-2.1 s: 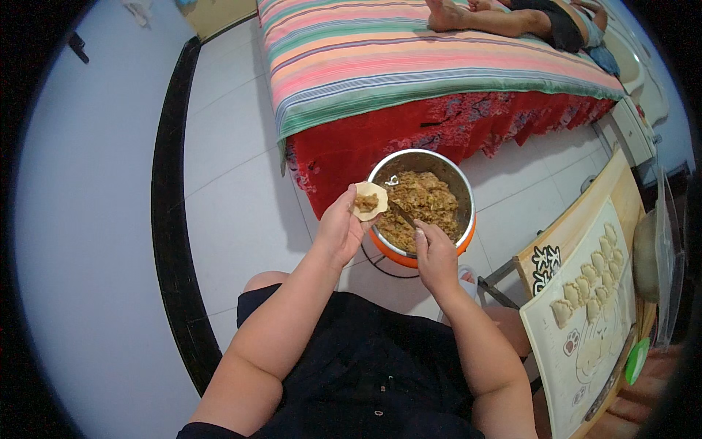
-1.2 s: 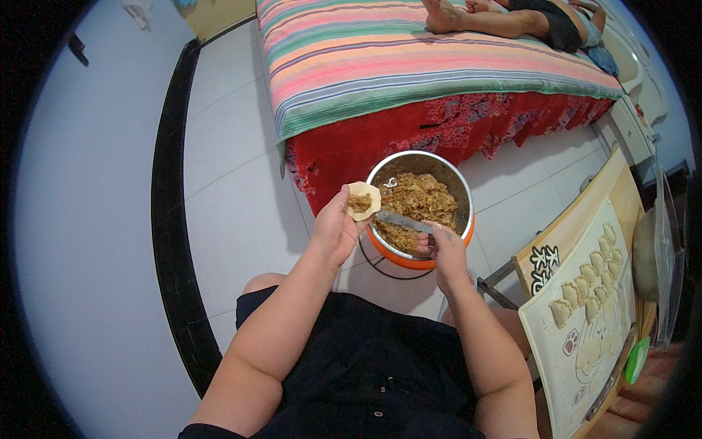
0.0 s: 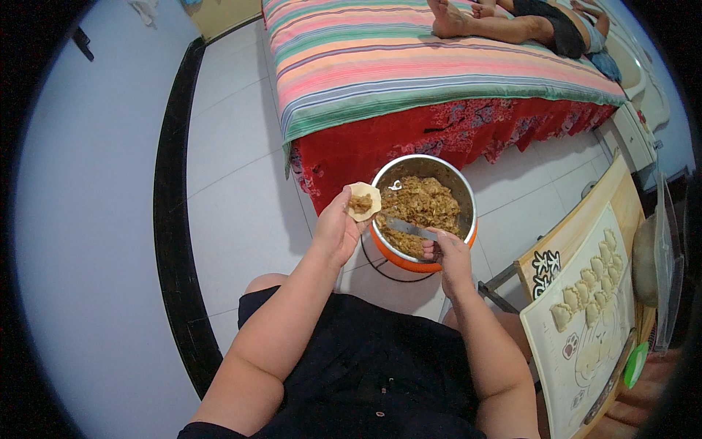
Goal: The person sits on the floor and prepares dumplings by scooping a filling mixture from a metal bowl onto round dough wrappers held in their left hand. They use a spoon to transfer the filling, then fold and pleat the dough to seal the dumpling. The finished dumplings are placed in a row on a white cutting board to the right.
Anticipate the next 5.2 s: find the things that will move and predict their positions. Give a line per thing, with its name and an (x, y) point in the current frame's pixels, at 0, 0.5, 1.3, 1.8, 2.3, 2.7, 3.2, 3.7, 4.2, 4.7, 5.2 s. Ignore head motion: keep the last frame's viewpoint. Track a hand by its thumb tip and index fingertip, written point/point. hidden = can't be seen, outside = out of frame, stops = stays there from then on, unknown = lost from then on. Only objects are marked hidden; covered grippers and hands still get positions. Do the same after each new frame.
flat metal filling spatula: (414, 229) (445, 216) (416, 228) (415, 229) (428, 219) (417, 231) (442, 216) (423, 231) (419, 229) (451, 226) (450, 235)
dumpling wrapper with filling: (363, 202) (376, 212) (385, 208) (384, 211) (384, 211) (387, 214) (391, 214) (390, 215) (391, 215) (385, 213) (402, 218)
left hand: (344, 187)/(362, 186) (358, 192)/(379, 195) (362, 190)/(389, 192) (362, 192)/(389, 194) (363, 191)/(386, 196) (370, 194)/(391, 199) (371, 196)/(393, 200) (371, 195)/(394, 198) (369, 196)/(392, 199) (363, 193)/(386, 197) (389, 204)/(405, 201)
right hand: (440, 231)/(427, 229) (483, 226)/(464, 222) (441, 265)/(439, 250) (442, 261)/(439, 249) (463, 249)/(457, 237) (446, 258)/(442, 247) (463, 248)/(461, 236) (441, 264)/(439, 249) (454, 252)/(451, 244) (465, 237)/(465, 229) (456, 250)/(464, 224)

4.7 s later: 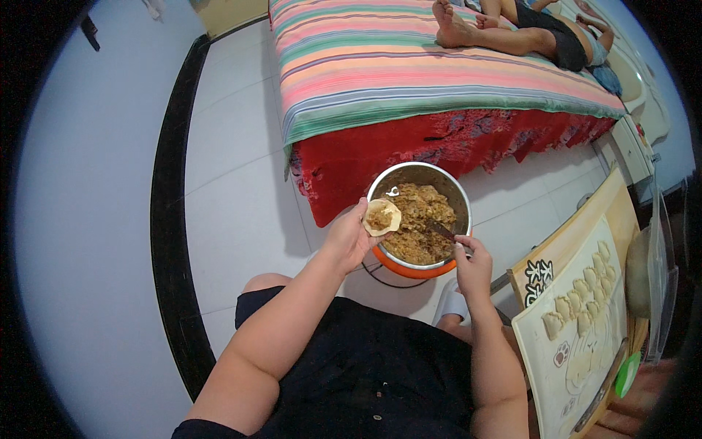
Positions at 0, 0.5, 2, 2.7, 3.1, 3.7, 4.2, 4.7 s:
dumpling wrapper with filling: (382, 218) (399, 224) (410, 238) (415, 239) (415, 244) (416, 240) stops
left hand: (361, 198)/(383, 202) (386, 210)/(403, 208) (402, 225)/(417, 222) (406, 227)/(422, 225) (411, 232)/(422, 231) (418, 250)/(420, 223) (412, 243)/(411, 221) unknown
right hand: (460, 244)/(460, 237) (450, 257)/(459, 232) (421, 263)/(418, 251) (424, 254)/(427, 245) (429, 246)/(431, 239) (439, 241)/(439, 229) (429, 252)/(428, 238) (435, 249)/(437, 238)

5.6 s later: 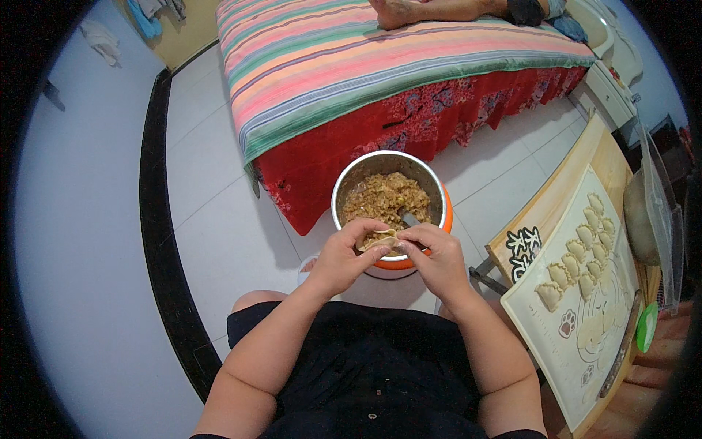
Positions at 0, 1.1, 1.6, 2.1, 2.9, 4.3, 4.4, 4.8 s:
dumpling wrapper with filling: (381, 241) (384, 249) (388, 244) (389, 235) (388, 240) (397, 247) stops
left hand: (385, 250)/(383, 228) (389, 258)/(389, 243) (391, 257)/(384, 208) (390, 244)/(391, 216) (395, 252)/(398, 230) (396, 247)/(405, 235) (394, 245)/(403, 233) (397, 250)/(405, 239)
right hand: (402, 244)/(402, 236) (404, 250)/(398, 236) (408, 246)/(407, 238) (409, 240)/(414, 224) (406, 250)/(407, 238) (409, 248)/(409, 230) (412, 245)/(411, 226) (408, 244)/(410, 219)

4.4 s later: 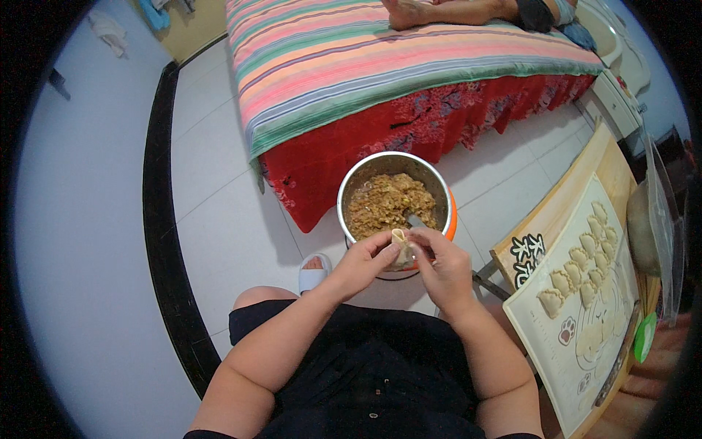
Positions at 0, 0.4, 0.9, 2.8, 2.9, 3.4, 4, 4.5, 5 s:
dumpling wrapper with filling: (401, 248) (402, 251) (400, 257) (393, 261) (396, 252) (395, 244) stops

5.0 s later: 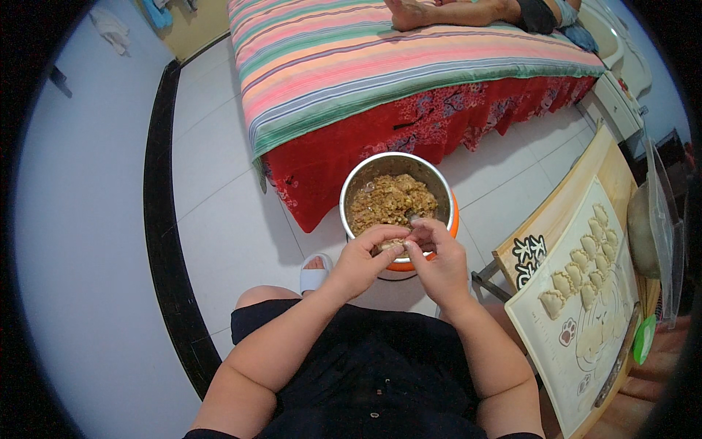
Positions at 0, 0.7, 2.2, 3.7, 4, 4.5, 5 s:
dumpling wrapper with filling: (395, 247) (396, 248) (578, 308) stops
round dough wrapper: hidden hidden hidden (415, 261) (404, 254) (407, 237) (397, 224)
left hand: (401, 248)/(403, 231) (384, 225)/(403, 222) (419, 258)/(430, 251) (404, 250)/(413, 242) (397, 242)/(399, 239) (396, 232)/(397, 221) (385, 220)/(397, 217)
right hand: (410, 245)/(415, 222) (407, 251)/(415, 223) (593, 317)/(600, 306) (430, 264)/(424, 250) (413, 238)/(406, 240) (419, 222)/(409, 223) (407, 248)/(402, 219)

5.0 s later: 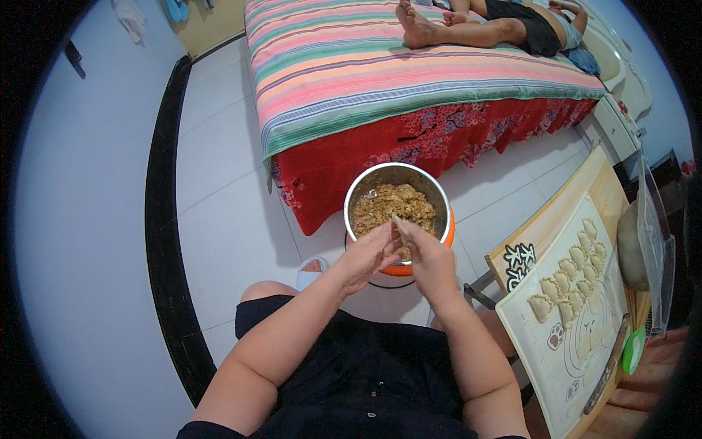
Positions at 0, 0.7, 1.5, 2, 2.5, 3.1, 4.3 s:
flat metal filling spatula: (423, 236) (423, 236) (423, 236) (420, 237) (440, 232) (415, 245) (390, 257)
round dough wrapper: (398, 228) (381, 224) (380, 234) (363, 220) stops
left hand: (387, 224)/(398, 223) (378, 215)/(392, 215) (372, 222)/(387, 220) (351, 205)/(367, 205) stops
right hand: (406, 252)/(403, 224) (423, 235)/(413, 231) (393, 259)/(391, 228) (428, 262)/(426, 242) (442, 237)/(442, 229) (423, 243)/(423, 245) (402, 267)/(402, 260)

